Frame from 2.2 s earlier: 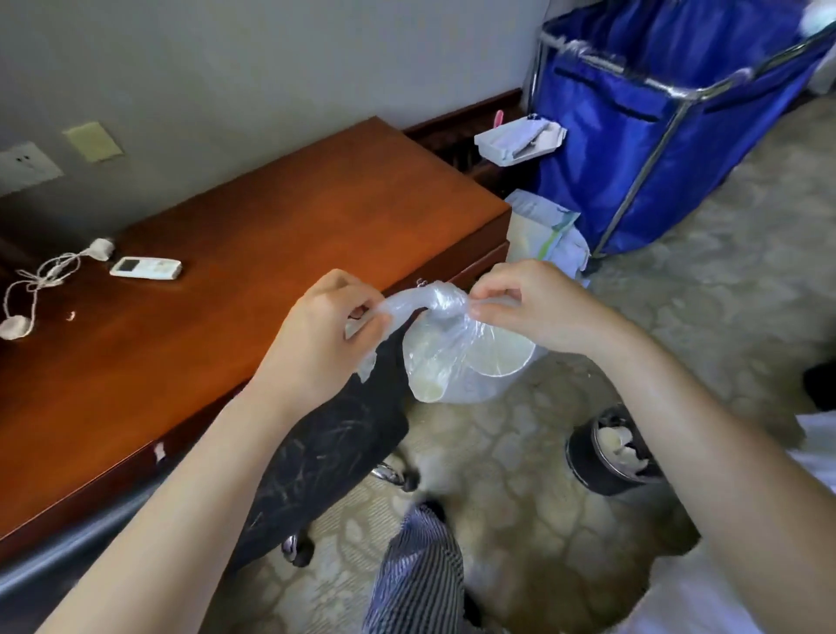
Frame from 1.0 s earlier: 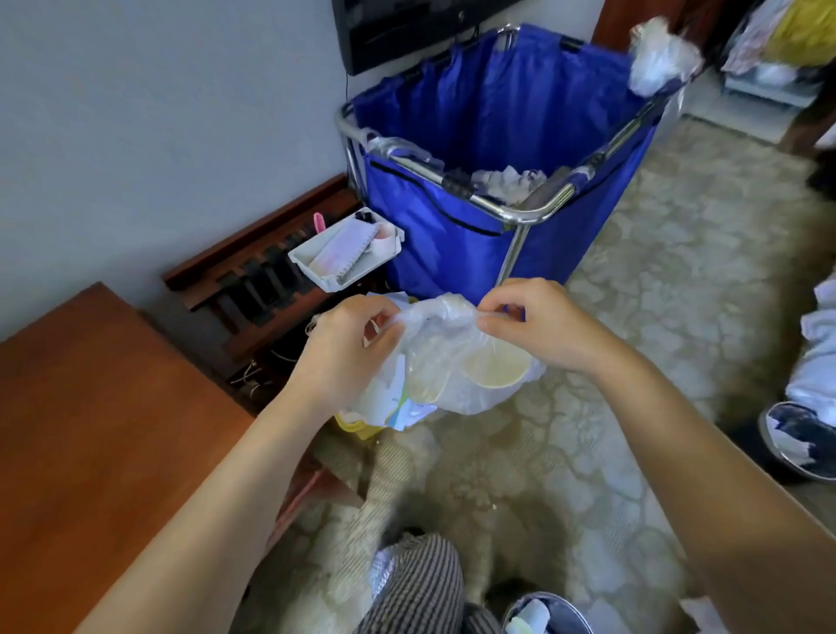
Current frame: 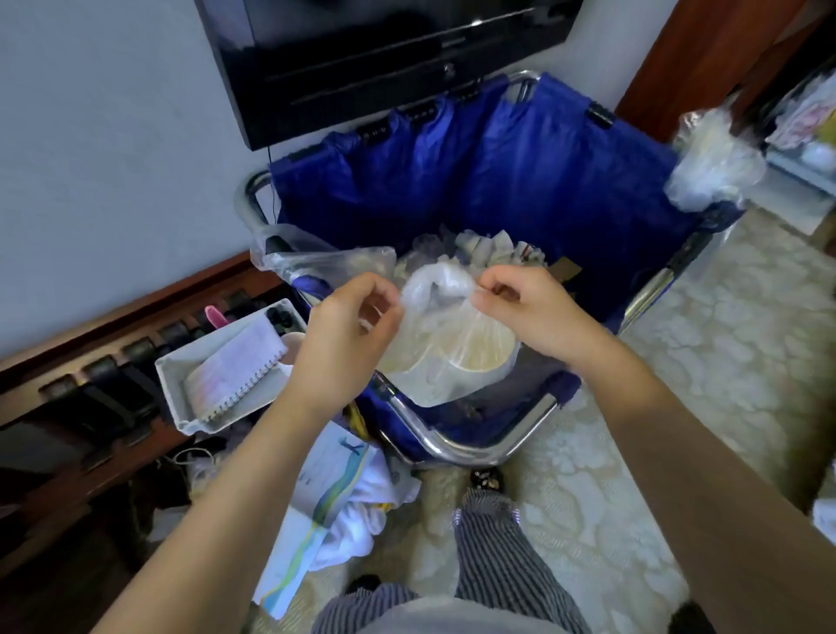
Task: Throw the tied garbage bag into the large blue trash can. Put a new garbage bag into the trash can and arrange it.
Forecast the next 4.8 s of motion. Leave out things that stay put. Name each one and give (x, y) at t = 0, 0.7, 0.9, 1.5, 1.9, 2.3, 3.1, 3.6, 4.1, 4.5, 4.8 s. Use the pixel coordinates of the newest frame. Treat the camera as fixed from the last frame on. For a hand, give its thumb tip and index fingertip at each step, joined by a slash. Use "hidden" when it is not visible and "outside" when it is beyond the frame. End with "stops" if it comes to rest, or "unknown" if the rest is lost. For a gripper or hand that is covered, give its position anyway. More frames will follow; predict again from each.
knotted clear garbage bag with paper cups: (444, 340) (563, 257) (575, 274) hidden hidden hidden hidden hidden hidden hidden hidden
left hand: (398, 307)/(402, 312) (537, 255)/(534, 255) (553, 286)/(543, 287) (490, 301)/(472, 302) (393, 464)/(361, 449) outside unknown
right hand: (468, 295)/(478, 310) (568, 240)/(575, 241) (584, 263)/(590, 266) (493, 265)/(492, 274) (383, 404)/(393, 405) outside unknown

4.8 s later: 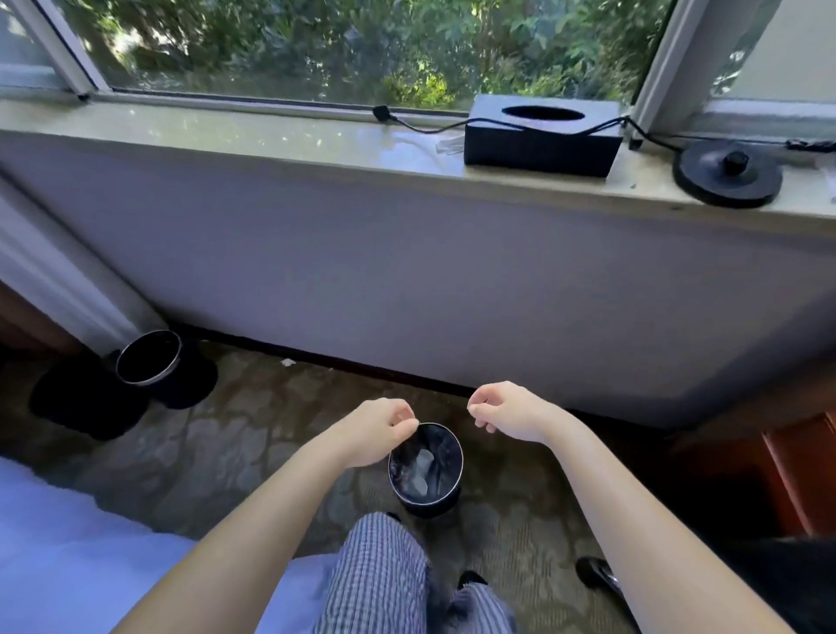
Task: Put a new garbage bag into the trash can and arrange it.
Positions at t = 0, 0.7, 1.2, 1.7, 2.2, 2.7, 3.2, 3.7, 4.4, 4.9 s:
black trash can outer sleeve with silver rim: (426, 471) (426, 471) (426, 471) (426, 471) (426, 471) (426, 471) (431, 468) (430, 465) (418, 461) (414, 482)
left hand: (415, 418)/(415, 421) (401, 342)/(390, 350) (381, 418)/(368, 421) (298, 487)/(300, 483) (331, 500)/(336, 497) (382, 480)/(377, 470) (395, 469)/(389, 470) (393, 462)/(388, 470) (369, 455)/(366, 471) (350, 486)/(347, 501)
right hand: (470, 405)/(467, 414) (420, 367)/(424, 377) (408, 446)/(413, 454) (328, 517)/(339, 522) (369, 546)/(375, 552) (420, 511)/(417, 525) (430, 499)/(433, 510) (433, 501)/(426, 509) (419, 507)/(407, 519) (410, 544)/(396, 560)

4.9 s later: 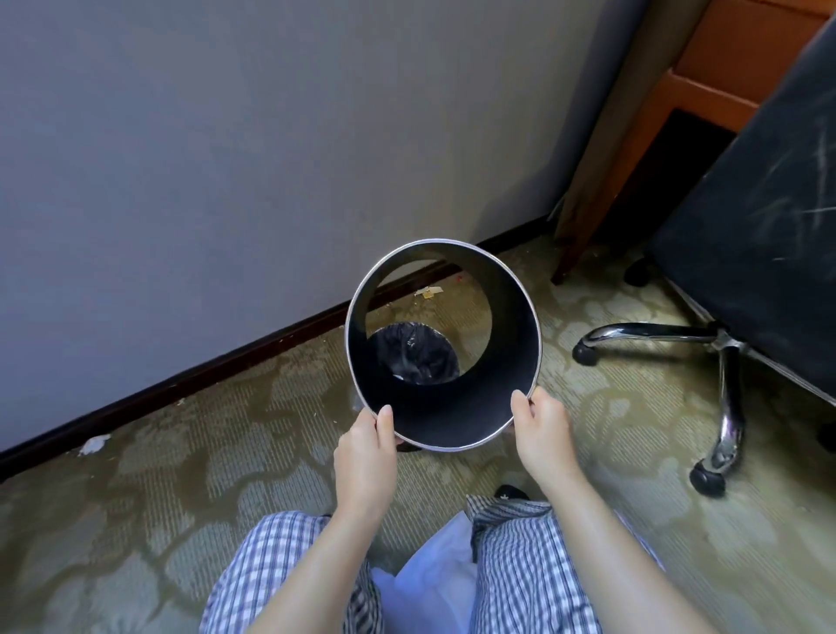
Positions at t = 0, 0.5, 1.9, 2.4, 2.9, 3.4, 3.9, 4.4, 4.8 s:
black trash can outer sleeve with silver rim: (443, 345) (562, 310) (531, 343) (524, 338) stops
clear bin liner with paper cups and bottle: (413, 357) (413, 357) (413, 357) (413, 357) (410, 384) (402, 364) (403, 354) (397, 361) (393, 366)
left hand: (379, 405)/(389, 433) (499, 339)/(489, 358) (475, 367)/(465, 343) (354, 394)/(334, 390) (362, 394)/(383, 410) (345, 374)/(341, 375) (354, 346)/(357, 365) (394, 346)/(399, 359) (392, 347)/(392, 365)
right hand: (517, 392)/(525, 421) (619, 371)/(619, 389) (534, 379)/(524, 391) (479, 406)/(475, 411) (470, 397)/(469, 407) (460, 374)/(462, 368) (456, 352)/(451, 349) (401, 354)/(389, 355) (412, 368)/(396, 368)

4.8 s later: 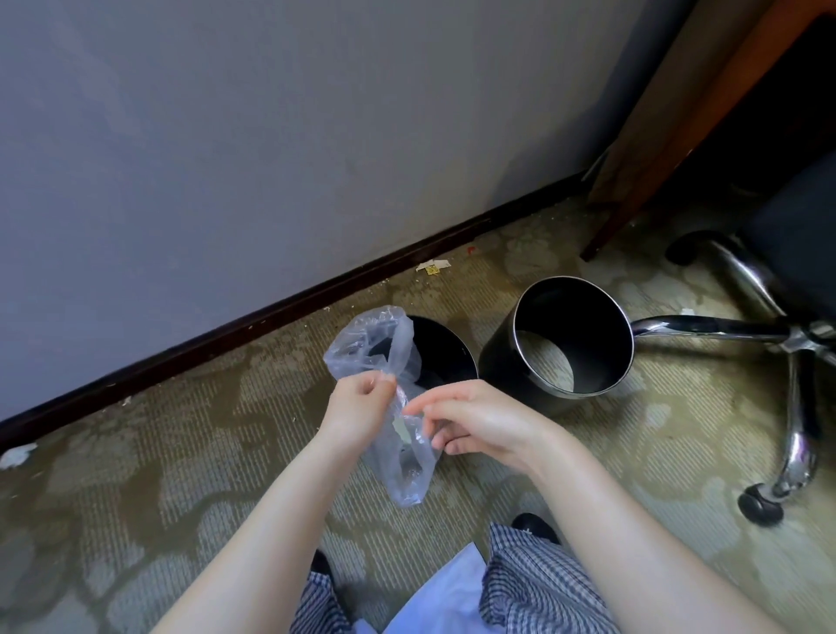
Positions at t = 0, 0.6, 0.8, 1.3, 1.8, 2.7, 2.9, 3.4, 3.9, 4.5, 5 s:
clear bin liner with paper cups and bottle: (395, 408) (425, 446) (426, 447) (422, 398) (437, 391) (428, 412) (427, 411) (426, 387) (431, 388) (427, 395) (423, 404)
left hand: (392, 375)/(393, 405) (447, 433)/(426, 447) (443, 429)/(425, 443) (380, 373)/(362, 399) (414, 399)/(412, 418) (362, 359)/(355, 384) (352, 359)/(345, 384) (334, 355)/(324, 383) (342, 352)/(336, 374) (382, 382)/(379, 397) (367, 358)/(334, 402)
right hand: (423, 413)/(399, 412) (462, 370)/(476, 359) (453, 396)/(447, 376) (576, 347)/(556, 345) (507, 340)/(484, 319) (496, 383)/(507, 390) (497, 382)/(495, 383) (580, 338)/(579, 347) (607, 339)/(588, 346) (445, 401)/(439, 350) (467, 366)/(501, 389)

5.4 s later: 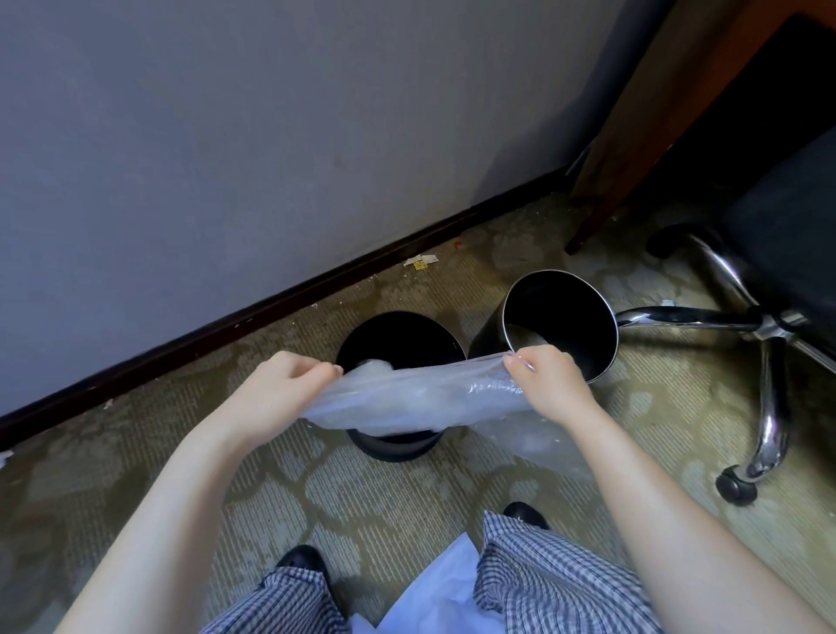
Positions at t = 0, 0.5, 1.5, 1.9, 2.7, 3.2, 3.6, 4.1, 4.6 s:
clear bin liner with paper cups and bottle: (418, 397) (408, 389) (427, 386) (435, 385) (406, 378) (369, 362) (360, 369) (432, 356) (437, 382)
left hand: (346, 368)/(308, 393) (280, 362)/(294, 354) (407, 311)/(419, 293) (478, 404)/(489, 394) (429, 325)/(474, 349) (413, 291)/(402, 341) (389, 291)/(397, 306) (412, 410)/(420, 333) (432, 353)/(443, 405)
right hand: (511, 355)/(531, 382) (507, 337)/(531, 370) (413, 348)/(415, 366) (420, 319)/(420, 337) (431, 313)/(435, 320) (399, 422)/(385, 369) (403, 375)/(386, 378) (461, 309)/(452, 352) (434, 319)/(420, 320)

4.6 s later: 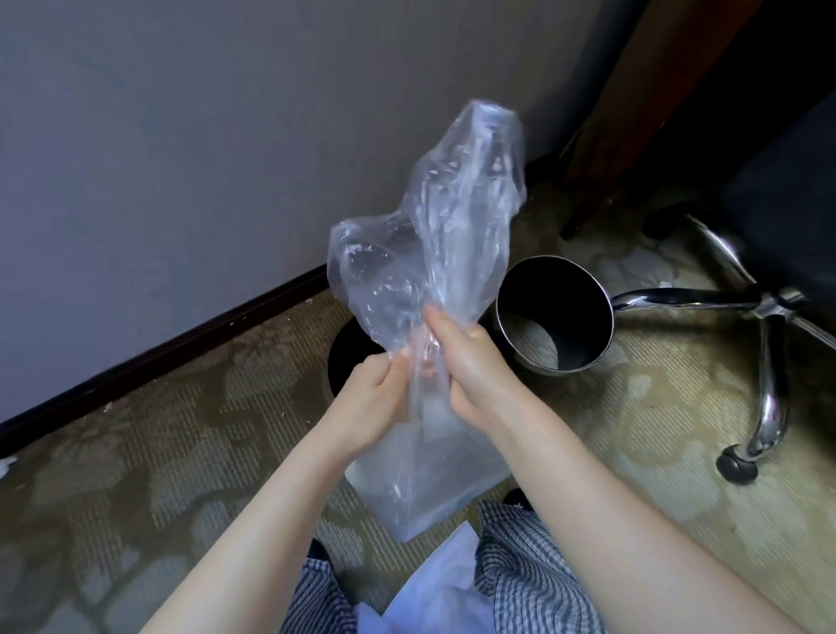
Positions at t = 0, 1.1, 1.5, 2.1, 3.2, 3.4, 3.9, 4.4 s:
clear bin liner with paper cups and bottle: (425, 373) (431, 399) (404, 396) (390, 382) (439, 432) (411, 429) (394, 431) (424, 383)
left hand: (418, 344)/(432, 396) (415, 363)/(417, 388) (390, 345)/(392, 372) (386, 322)/(412, 330) (437, 376)/(435, 381) (433, 396)/(427, 382) (392, 348)/(402, 370) (424, 390)/(409, 402)
right hand: (420, 310)/(405, 311) (428, 332)/(423, 330) (376, 430)/(388, 430) (392, 355)/(370, 361) (420, 377)/(411, 396) (422, 370)/(409, 384) (406, 366)/(405, 369) (431, 330)/(404, 339)

